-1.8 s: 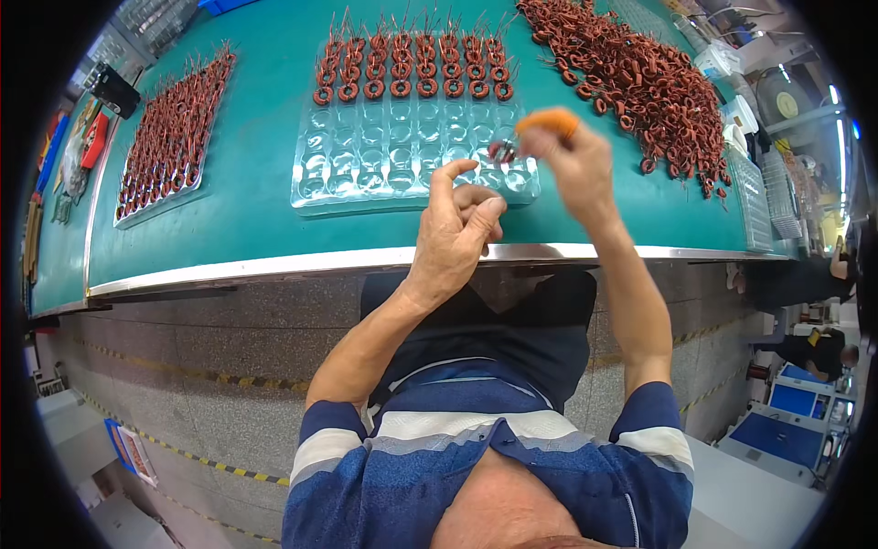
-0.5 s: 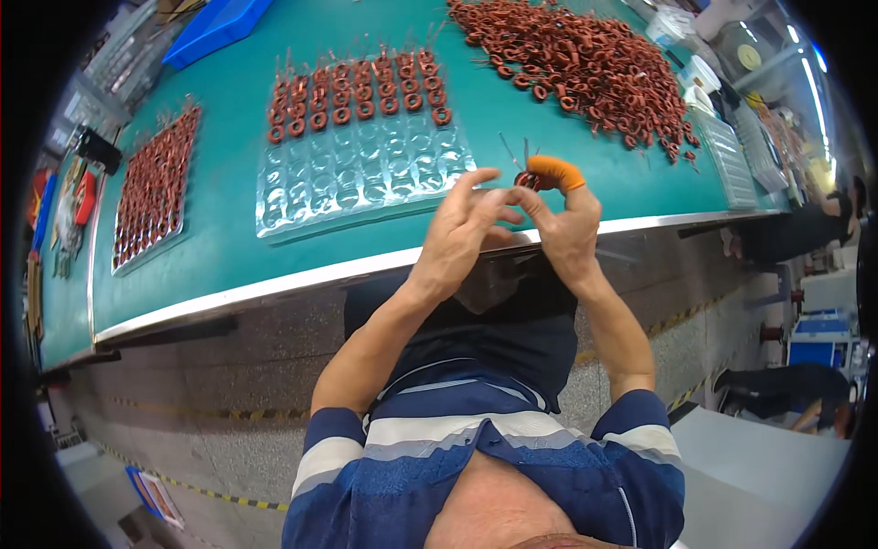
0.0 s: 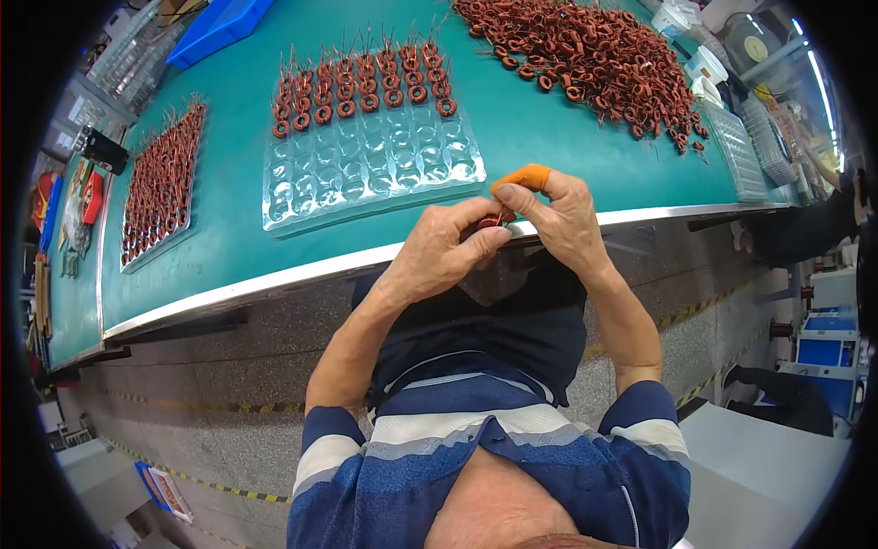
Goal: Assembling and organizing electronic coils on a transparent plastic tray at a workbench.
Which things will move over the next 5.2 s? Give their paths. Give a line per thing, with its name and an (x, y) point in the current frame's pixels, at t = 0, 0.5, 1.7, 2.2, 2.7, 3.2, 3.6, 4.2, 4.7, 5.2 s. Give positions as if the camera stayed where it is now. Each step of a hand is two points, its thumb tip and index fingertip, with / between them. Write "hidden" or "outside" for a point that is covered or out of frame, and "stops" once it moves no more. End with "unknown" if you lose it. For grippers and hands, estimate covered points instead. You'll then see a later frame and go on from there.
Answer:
copper wire ring coil: (490, 221) (492, 219) (464, 212) (447, 201) (452, 197) (458, 216) (451, 218) (449, 219) (470, 214) (462, 215)
left hand: (505, 231)/(510, 218) (506, 230)/(506, 200) (477, 208)/(488, 204) (463, 206)/(467, 186) (470, 206)/(464, 183) (474, 224)/(466, 194) (472, 227)/(462, 199) (465, 221)/(470, 211) (482, 232)/(483, 200) (452, 253)/(468, 234)
right hand: (500, 192)/(497, 191) (512, 203)/(512, 193) (511, 193)/(507, 196) (502, 189)/(480, 184) (478, 200)/(476, 196) (506, 180)/(482, 197) (511, 205)/(525, 140) (488, 197)/(488, 191) (503, 195)/(494, 212) (487, 223)/(483, 229)

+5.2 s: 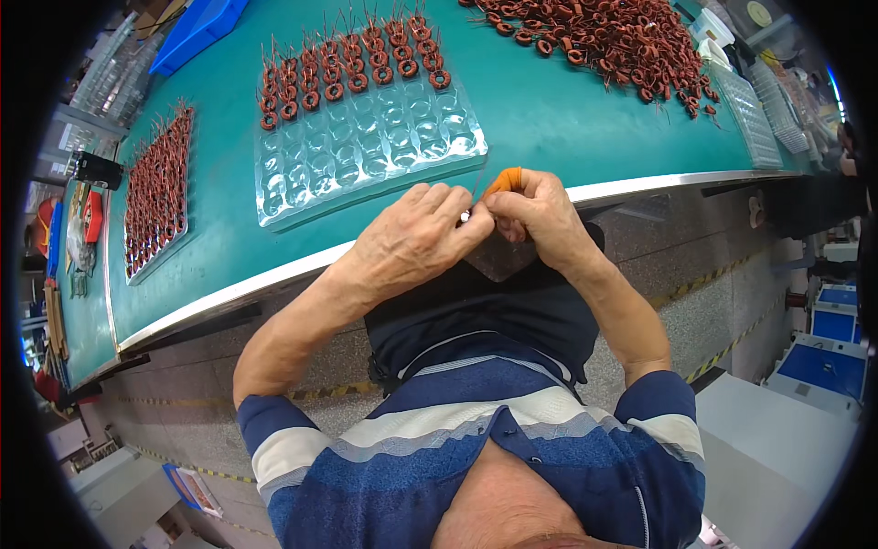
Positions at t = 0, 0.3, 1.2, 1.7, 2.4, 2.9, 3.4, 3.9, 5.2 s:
copper wire ring coil: (464, 193) (459, 194) (440, 196) (420, 175) (439, 167) (442, 143) (412, 86) stops
copper wire ring coil: hidden hidden hidden hidden hidden hidden hidden (525, 41) (465, 137)
left hand: (457, 233)/(472, 212) (479, 204)/(471, 187) (450, 192)/(469, 185) (425, 164)/(443, 164) (445, 154)/(459, 154) (425, 152)/(431, 137) (436, 149)/(444, 140) (449, 155)/(456, 146) (487, 142)/(473, 119)
right hand: (491, 199)/(488, 206) (494, 184)/(490, 194) (464, 177)/(469, 170) (462, 167)/(483, 128) (470, 162)/(484, 141) (462, 121)/(458, 118) (415, 62)/(413, 47) (533, 45)/(528, 34) (486, 118)/(474, 123)

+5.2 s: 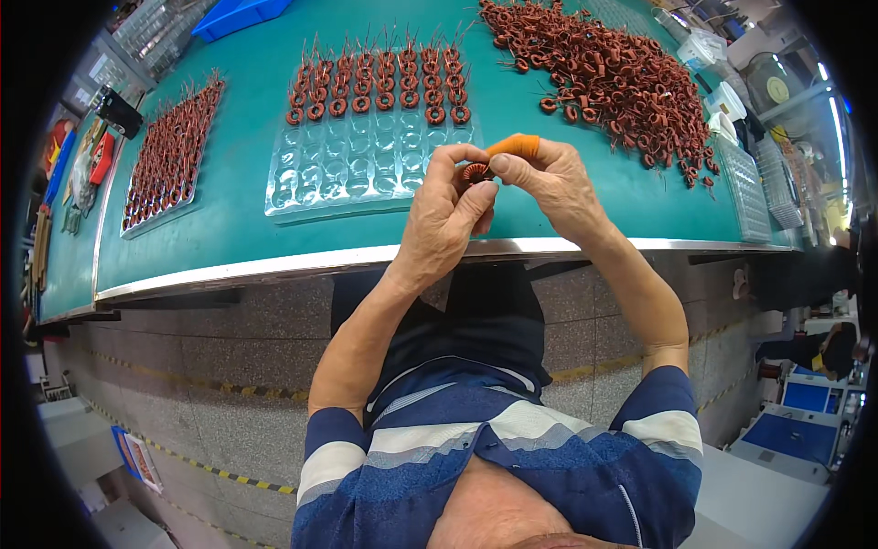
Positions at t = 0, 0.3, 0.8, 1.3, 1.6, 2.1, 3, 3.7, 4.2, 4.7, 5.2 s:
copper wire ring coil: (473, 174) (467, 179) (457, 174) (457, 174) (462, 184) (456, 195) (444, 205) (463, 216) (469, 219) (461, 216) (452, 213)
left hand: (493, 182)/(484, 159) (484, 181)/(473, 162) (473, 184)/(470, 154) (473, 187)/(469, 159) (476, 196)/(476, 164) (469, 209)/(464, 178) (456, 218)/(454, 194) (471, 218)/(482, 204) (477, 226)/(473, 200) (459, 254)/(465, 233) (461, 216)/(463, 190)
right hand: (497, 160)/(485, 163) (495, 183)/(504, 172) (507, 160)/(496, 140) (495, 163)/(475, 172) (515, 170)/(498, 179) (508, 199)/(495, 181) (513, 227)/(504, 182) (497, 199)/(482, 206) (500, 207)/(490, 220) (485, 214)/(481, 226) (483, 198)/(479, 200)

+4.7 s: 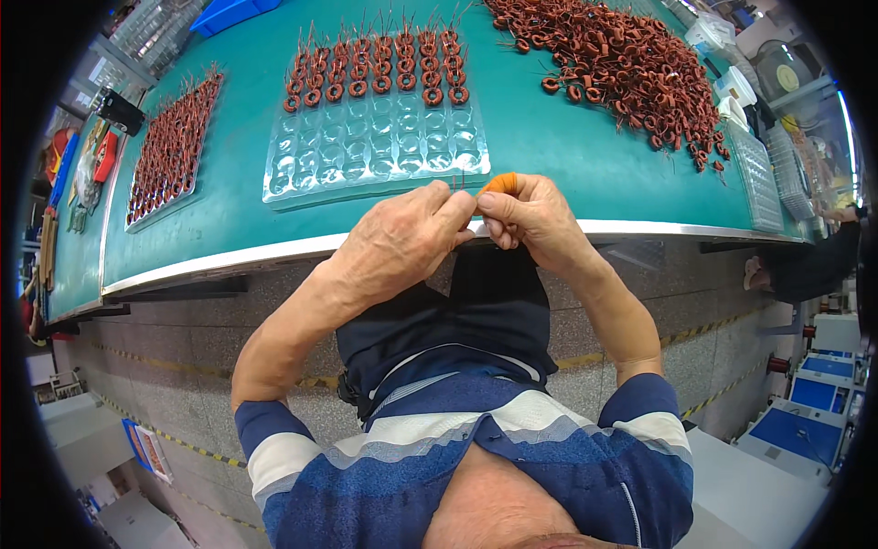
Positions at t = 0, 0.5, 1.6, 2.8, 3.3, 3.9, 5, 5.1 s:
copper wire ring coil: (457, 197) (448, 194) (448, 194) (441, 195) (452, 131) (404, 99) stops
copper wire ring coil: (550, 85) (550, 85) (550, 85) (550, 85) (550, 85) hidden (465, 154) (466, 159)
left hand: (456, 236)/(461, 214) (455, 196)/(458, 170) (460, 194)/(466, 189) (450, 196)/(446, 181) (439, 189)/(425, 166) (445, 193)/(442, 182) (452, 135)/(473, 152) (447, 132)/(470, 157)
right hand: (482, 194)/(479, 207) (478, 178)/(476, 180) (491, 170)/(485, 155) (469, 182)/(480, 157) (470, 116)/(473, 106) (440, 58)/(434, 35) (491, 191)/(487, 124) (493, 191)/(492, 135)

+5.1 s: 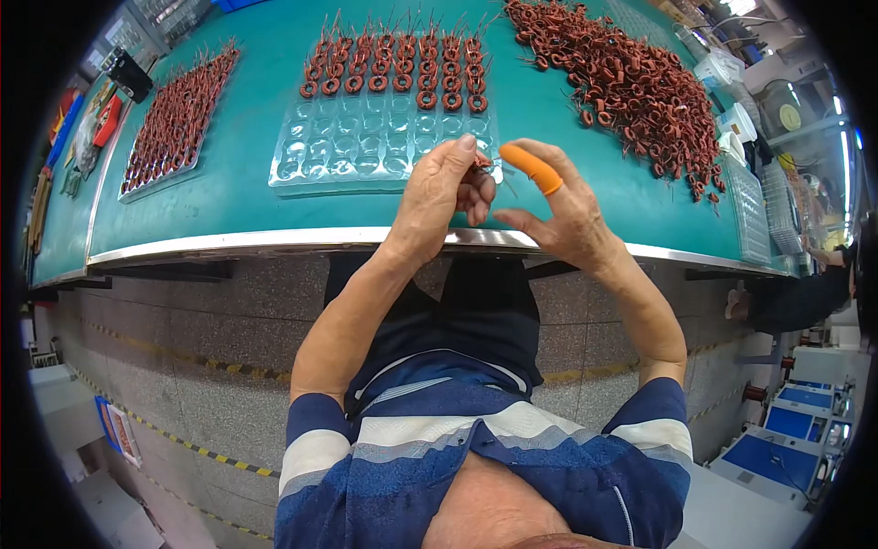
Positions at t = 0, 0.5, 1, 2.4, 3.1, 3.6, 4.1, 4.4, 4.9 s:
copper wire ring coil: (476, 167) (484, 183) (460, 179) (441, 188) (442, 192) (451, 222) (440, 213) (444, 205) (447, 210)
left hand: (467, 138)/(485, 165) (501, 199)/(507, 171) (482, 191)/(483, 168) (469, 197)/(478, 189) (464, 192)/(471, 185) (458, 243)/(464, 210) (455, 228)/(443, 207) (455, 214)/(457, 180) (466, 205)/(473, 202)
right hand: (504, 201)/(511, 147) (520, 164)/(523, 158) (541, 162)/(518, 173) (510, 191)/(501, 186) (501, 197)/(487, 201) (488, 196)/(479, 211) (473, 204)/(472, 213) (484, 195)/(478, 199) (478, 198)/(479, 171)

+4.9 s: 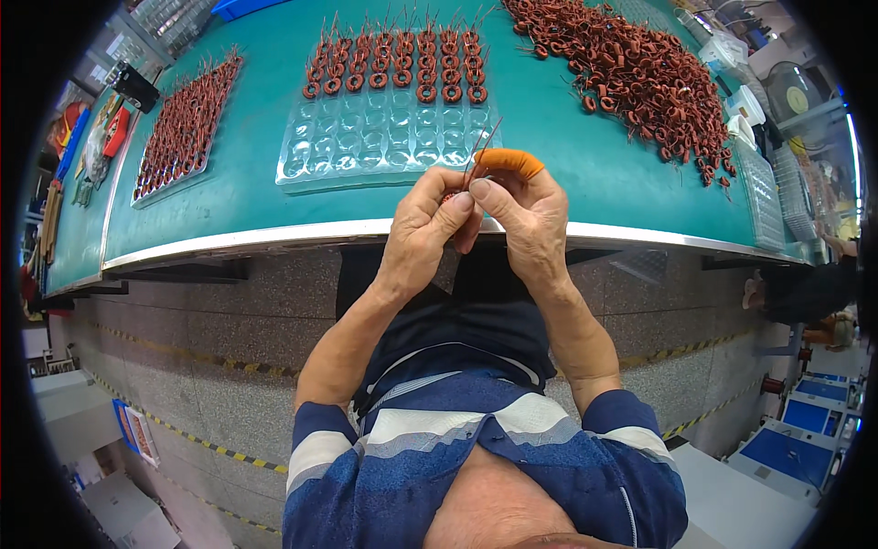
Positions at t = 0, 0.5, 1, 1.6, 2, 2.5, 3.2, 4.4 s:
copper wire ring coil: (453, 199) (471, 209) (464, 203) (461, 211) (456, 210) (448, 189) (404, 76) (397, 93)
left hand: (469, 193)/(477, 190) (484, 202)/(494, 198) (470, 193)/(481, 203) (479, 208)/(485, 200) (465, 210)/(479, 204) (452, 187)/(455, 171) (448, 186)/(446, 173) (470, 170)/(466, 133)
right hand: (480, 185)/(481, 159) (512, 163)/(494, 162) (520, 163)/(498, 165) (488, 203)/(501, 179) (491, 208)/(507, 188) (475, 163)/(489, 122) (418, 68)/(421, 44) (509, 132)/(498, 139)

